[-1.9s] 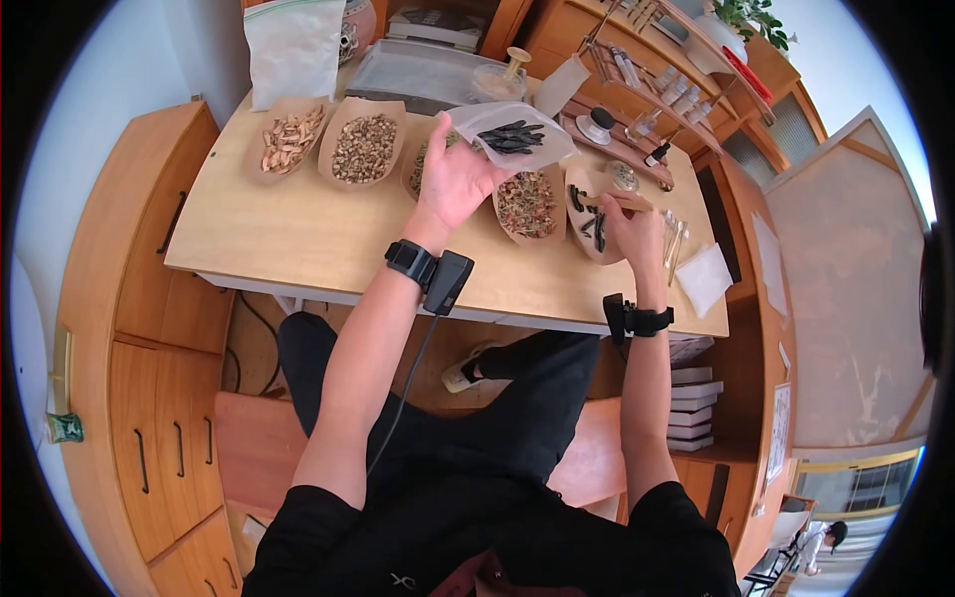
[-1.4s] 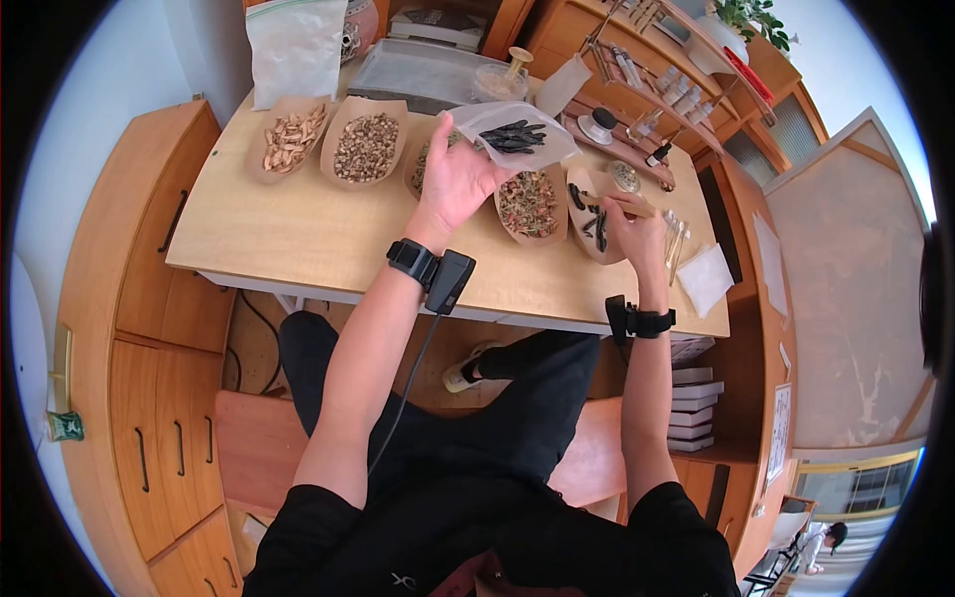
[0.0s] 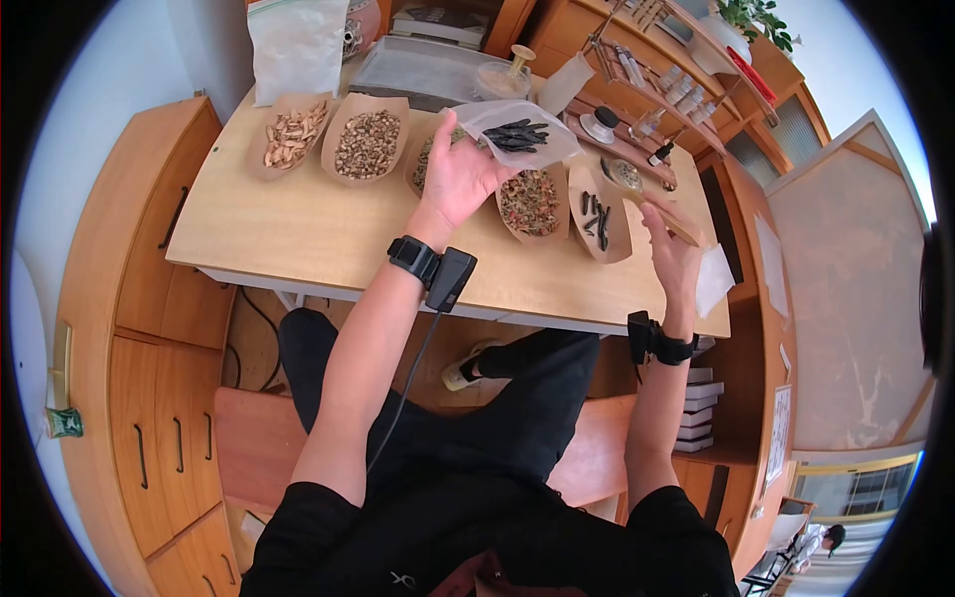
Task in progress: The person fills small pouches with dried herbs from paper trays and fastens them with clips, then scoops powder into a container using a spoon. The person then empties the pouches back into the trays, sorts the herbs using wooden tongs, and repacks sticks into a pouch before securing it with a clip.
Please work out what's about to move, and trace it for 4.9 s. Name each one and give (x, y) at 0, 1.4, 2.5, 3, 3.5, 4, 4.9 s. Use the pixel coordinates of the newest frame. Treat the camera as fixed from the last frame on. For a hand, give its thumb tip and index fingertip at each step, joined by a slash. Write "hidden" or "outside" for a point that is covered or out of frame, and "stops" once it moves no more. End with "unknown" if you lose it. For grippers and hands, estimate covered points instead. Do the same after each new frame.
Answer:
wooden tongs: (661, 215) (637, 210) (652, 212) (586, 189) (599, 185) (624, 200) (639, 228)
right hand: (643, 209)/(644, 199) (632, 202)/(631, 207) (639, 207)/(641, 198) (579, 200)/(580, 169) (589, 198)/(590, 166) (611, 206)/(613, 178) (633, 227)/(634, 224)

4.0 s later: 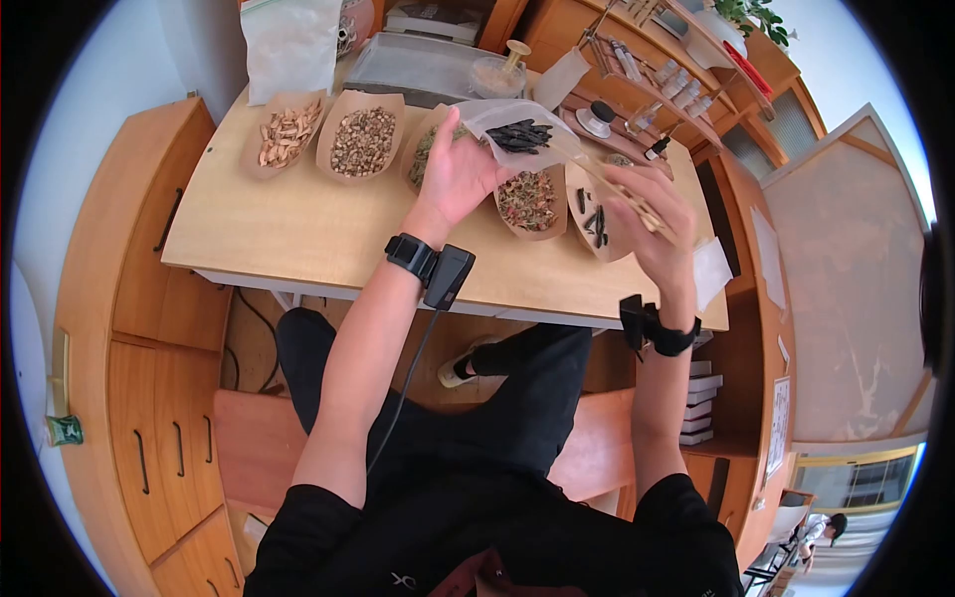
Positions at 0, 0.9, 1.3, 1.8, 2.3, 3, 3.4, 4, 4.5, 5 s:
wooden tongs: (624, 194) (638, 225) (646, 214) (546, 175) (623, 186) (635, 189) (564, 200) (672, 246) (652, 255) (629, 259)
right hand: (611, 201)/(612, 173) (631, 221)/(632, 218) (652, 214)/(656, 195) (571, 188)/(559, 162) (639, 204)/(642, 189) (656, 204)/(658, 187) (591, 197)/(587, 170) (686, 245)/(690, 229) (652, 259)/(660, 243) (629, 260)/(655, 231)

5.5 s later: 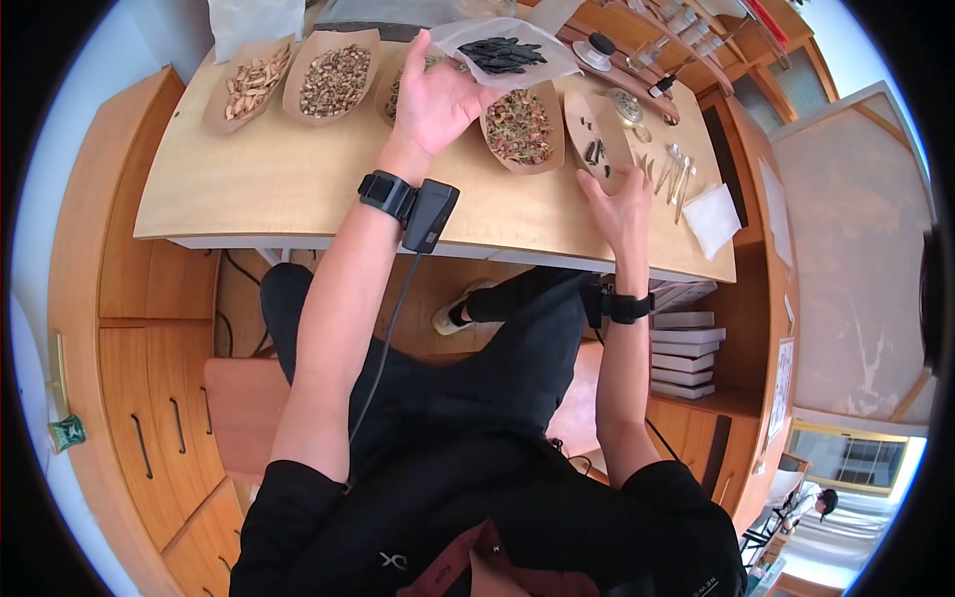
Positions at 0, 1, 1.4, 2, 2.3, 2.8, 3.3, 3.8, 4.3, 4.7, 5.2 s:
translucent plastic pouch: (503, 52) (503, 53) (502, 52) (502, 53) (495, 49) (483, 45) (484, 31) (489, 32) (480, 32) (481, 32) (486, 25)
brown paper tray: (598, 140) (615, 157) (613, 154) (616, 156) (639, 144) (588, 95) (586, 46) (596, 10) outside (575, 7) (661, 41)
loose black herb sticks: (594, 152) (612, 172) (612, 169) (615, 170) (639, 156) (592, 98) (587, 49) (508, 33) hidden hidden hidden
right hand: (583, 179)/(627, 169) (607, 206)/(628, 200) (595, 182)/(632, 184) (608, 187)/(636, 186) (641, 191)/(663, 184) (639, 144)/(657, 127) (631, 79)/(663, 48) (617, 35)/outside (618, 51)/outside (627, 62)/(599, 3) (679, 97)/(719, 68)

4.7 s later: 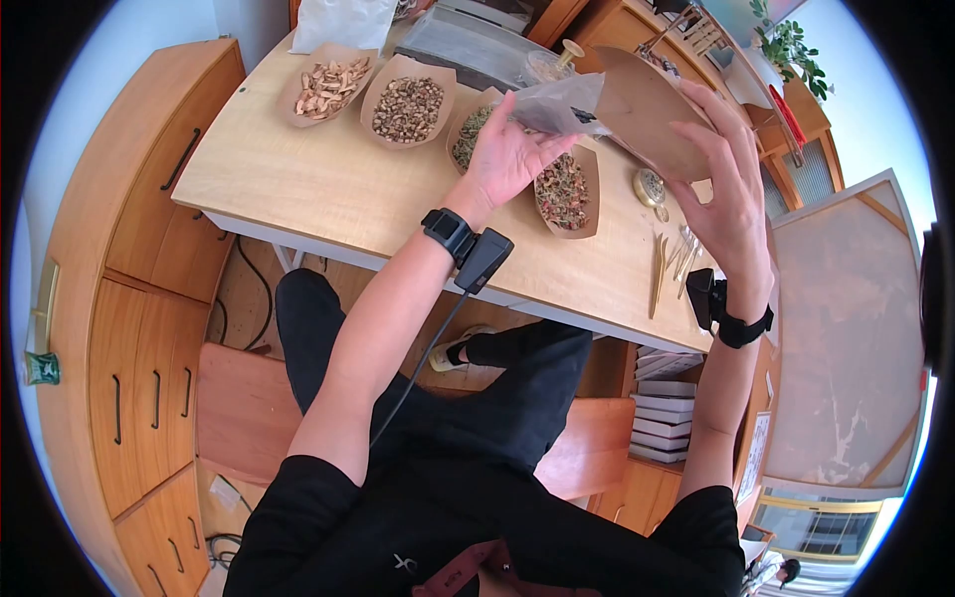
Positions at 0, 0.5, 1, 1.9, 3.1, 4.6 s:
translucent plastic pouch: (558, 104) (564, 100) (570, 97) (588, 110) (602, 109) (575, 103)
brown paper tray: (654, 115) (705, 148) (642, 222) (613, 211) stops
left hand: (508, 90)/(560, 103) (500, 87)/(559, 101) (498, 84)/(563, 106) (517, 88)/(585, 112) (556, 134)/(563, 115) (529, 101)/(546, 96)
right hand: (681, 169)/(679, 126) (710, 198)/(747, 180) (634, 249)/(660, 244) (647, 142)/(654, 135) (664, 125)/(665, 130) (630, 93)/(629, 100)

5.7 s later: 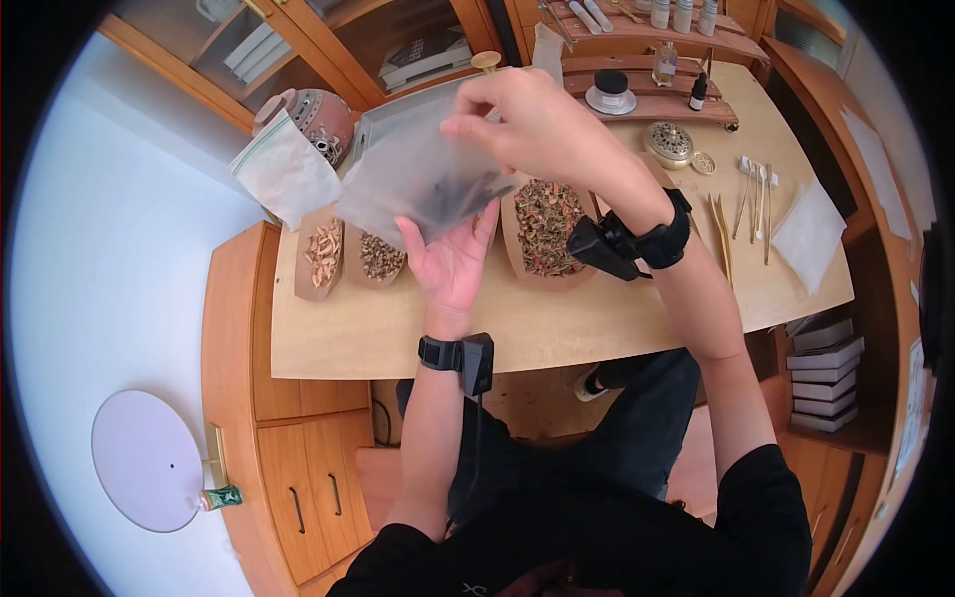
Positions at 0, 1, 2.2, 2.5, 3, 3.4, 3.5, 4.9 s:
translucent plastic pouch: (424, 167) (443, 157) (450, 154) (442, 152) (448, 155) (507, 144) (610, 143) (593, 108)
left hand: (387, 220)/(429, 170) (395, 205)/(425, 169) (401, 200)/(431, 167) (392, 204)/(422, 168) (399, 212)/(422, 175) (408, 218)/(433, 176) (406, 215)/(429, 175) (399, 213)/(417, 179)
right hand: (456, 124)/(478, 125) (476, 88)/(503, 105) (469, 88)/(475, 89) (472, 126)/(462, 110) (493, 127)/(487, 111) (595, 134)/(594, 118) (698, 150)/(701, 132) (646, 108)/(649, 98)

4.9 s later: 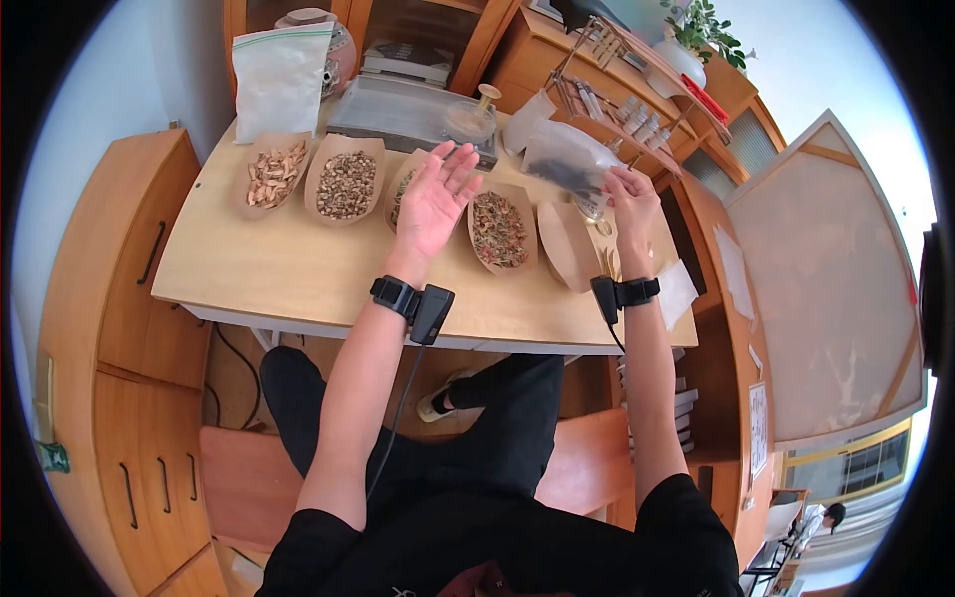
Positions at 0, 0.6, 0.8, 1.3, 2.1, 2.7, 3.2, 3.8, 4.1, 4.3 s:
translucent plastic pouch: (573, 161) (577, 158) (549, 140) (488, 162) (491, 172) (486, 177) (485, 195) (487, 195) stops
left hand: (430, 159)/(449, 143) (438, 160)/(459, 146) (466, 173)/(490, 158) (484, 185)/(491, 161) (468, 172)/(486, 157) (446, 161)/(476, 153) (446, 164)/(467, 157) (460, 173)/(480, 163) (438, 160)/(473, 157) (436, 159)/(472, 159)
right hand: (609, 175)/(611, 171) (625, 179)/(627, 172) (608, 171)/(611, 161) (536, 187)/(548, 167) (524, 217)/(542, 184) (514, 222)/(539, 184) (514, 234)/(553, 202) (518, 238)/(548, 210) (520, 242)/(524, 239) (518, 246)/(519, 252)

